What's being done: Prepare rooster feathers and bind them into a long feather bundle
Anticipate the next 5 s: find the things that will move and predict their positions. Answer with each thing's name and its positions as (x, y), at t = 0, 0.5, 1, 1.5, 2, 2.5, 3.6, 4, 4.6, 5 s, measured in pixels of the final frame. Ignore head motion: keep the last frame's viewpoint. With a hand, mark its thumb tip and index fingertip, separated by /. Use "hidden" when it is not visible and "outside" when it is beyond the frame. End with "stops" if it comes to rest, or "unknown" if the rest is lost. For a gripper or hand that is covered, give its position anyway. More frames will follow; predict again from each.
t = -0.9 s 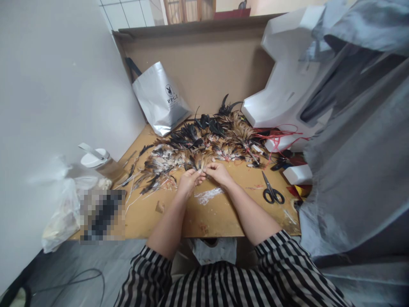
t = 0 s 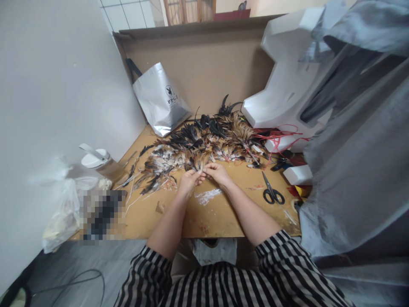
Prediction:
bunch of brown rooster feathers: (199, 163) (198, 163) (198, 163) (198, 162) (199, 163) (198, 163) (189, 159) (193, 159) (200, 162) (198, 160)
left hand: (203, 171)/(203, 174) (203, 171)/(202, 174) (203, 171)/(202, 174) (203, 171)/(201, 174) (203, 172)/(203, 174) (204, 173)/(204, 176) (196, 167)/(197, 168) (200, 169)/(203, 170) (205, 175)/(207, 177) (200, 170)/(201, 173)
right hand: (203, 169)/(204, 170) (203, 169)/(205, 171) (203, 169)/(205, 171) (204, 169)/(206, 171) (203, 170)/(204, 169) (203, 170)/(205, 171) (198, 173)/(197, 173) (198, 174)/(197, 180) (201, 170)/(208, 176) (205, 166)/(205, 169)

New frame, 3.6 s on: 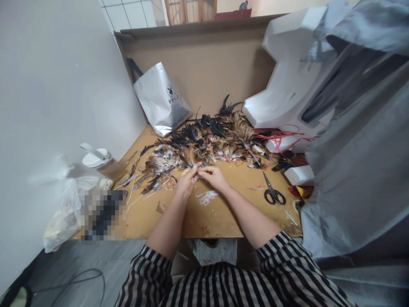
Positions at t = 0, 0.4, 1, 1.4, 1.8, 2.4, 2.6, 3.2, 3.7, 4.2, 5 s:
bunch of brown rooster feathers: (190, 159) (194, 159) (201, 162) (199, 160) (185, 158) (189, 159) (192, 159) (198, 163) (199, 162) (200, 163) (190, 159)
left hand: (196, 167)/(198, 168) (201, 169)/(204, 170) (206, 175)/(208, 177) (201, 170)/(202, 173) (192, 165)/(192, 165) (196, 167)/(196, 167) (198, 168)/(198, 169) (203, 172)/(203, 173) (201, 172)/(203, 173) (205, 173)/(205, 175) (196, 167)/(196, 170)
right hand: (199, 173)/(198, 173) (199, 174)/(198, 180) (201, 170)/(209, 176) (206, 166)/(206, 169) (206, 174)/(206, 176) (209, 173)/(210, 176) (209, 167)/(210, 169) (207, 168)/(207, 170) (204, 169)/(204, 171) (204, 169)/(206, 171) (210, 178)/(210, 180)

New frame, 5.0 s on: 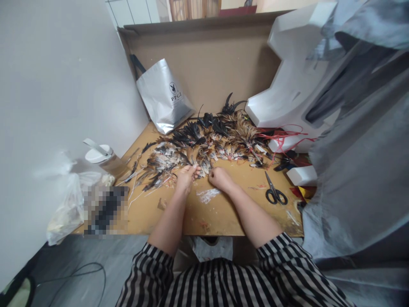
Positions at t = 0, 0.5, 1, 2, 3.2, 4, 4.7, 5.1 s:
bunch of brown rooster feathers: (192, 157) (198, 159) (200, 161) (197, 158) (197, 158) (199, 158) stops
left hand: (198, 165)/(198, 167) (202, 168)/(202, 169) (205, 170)/(204, 172) (202, 168)/(203, 170) (202, 168)/(203, 169) (203, 168)/(204, 170) stops
right hand: (211, 176)/(211, 178) (208, 164)/(210, 166) (205, 167)/(205, 168) (209, 165)/(209, 166) (214, 164)/(216, 159) (209, 167)/(212, 168) (206, 169)/(210, 172) (208, 165)/(211, 169)

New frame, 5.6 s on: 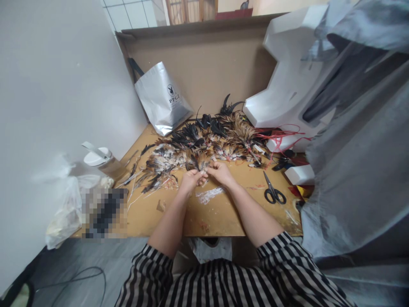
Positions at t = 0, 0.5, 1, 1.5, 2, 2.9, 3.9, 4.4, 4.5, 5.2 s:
bunch of brown rooster feathers: (200, 162) (200, 163) (201, 162) (199, 162) (200, 163) (192, 159) (189, 157) (195, 158) stops
left hand: (205, 172)/(205, 176) (204, 172)/(202, 175) (205, 174)/(203, 175) (204, 172)/(202, 175) (205, 173)/(205, 175) (198, 167)/(198, 169) (197, 167)/(197, 166) (200, 168)/(200, 170) stops
right hand: (205, 169)/(208, 171) (204, 168)/(208, 171) (204, 168)/(204, 168) (204, 167)/(206, 169) (203, 169)/(204, 170) (207, 180)/(207, 183) (203, 172)/(204, 172) (208, 170)/(207, 172) (208, 169)/(208, 172) (205, 166)/(205, 164)

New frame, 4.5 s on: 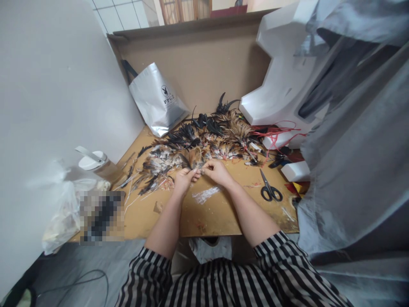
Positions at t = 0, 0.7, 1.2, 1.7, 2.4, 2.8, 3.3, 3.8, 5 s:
right hand: (204, 169)/(203, 171) (200, 166)/(201, 164) (198, 169)/(201, 176) (197, 169)/(201, 174) (212, 164)/(213, 165) (217, 178)/(215, 178) (202, 167)/(202, 168) (200, 170)/(201, 170) (200, 170)/(201, 171)

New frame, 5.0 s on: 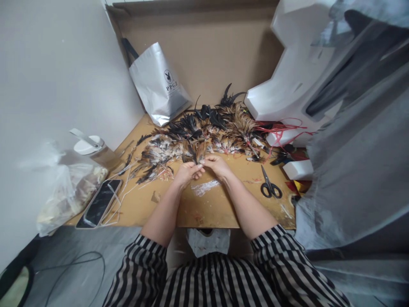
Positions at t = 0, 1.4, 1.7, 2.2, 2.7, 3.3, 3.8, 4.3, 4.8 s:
bunch of brown rooster feathers: (196, 154) (180, 147) (182, 149) (196, 153) stops
translucent plastic strip: (205, 186) (198, 192) (212, 181) (209, 180) (205, 179) (209, 182) (211, 181) (212, 179) (211, 168)
left hand: (202, 166)/(202, 170) (187, 156)/(187, 155) (189, 157)/(189, 156) (199, 164)/(198, 165) stops
right hand: (201, 162)/(202, 163) (196, 186)/(196, 187) (202, 165)/(203, 166) (202, 165)/(202, 165) (203, 163)/(203, 162) (204, 164)/(204, 164) (203, 165)/(202, 161) (205, 163)/(206, 162) (218, 153)/(219, 152)

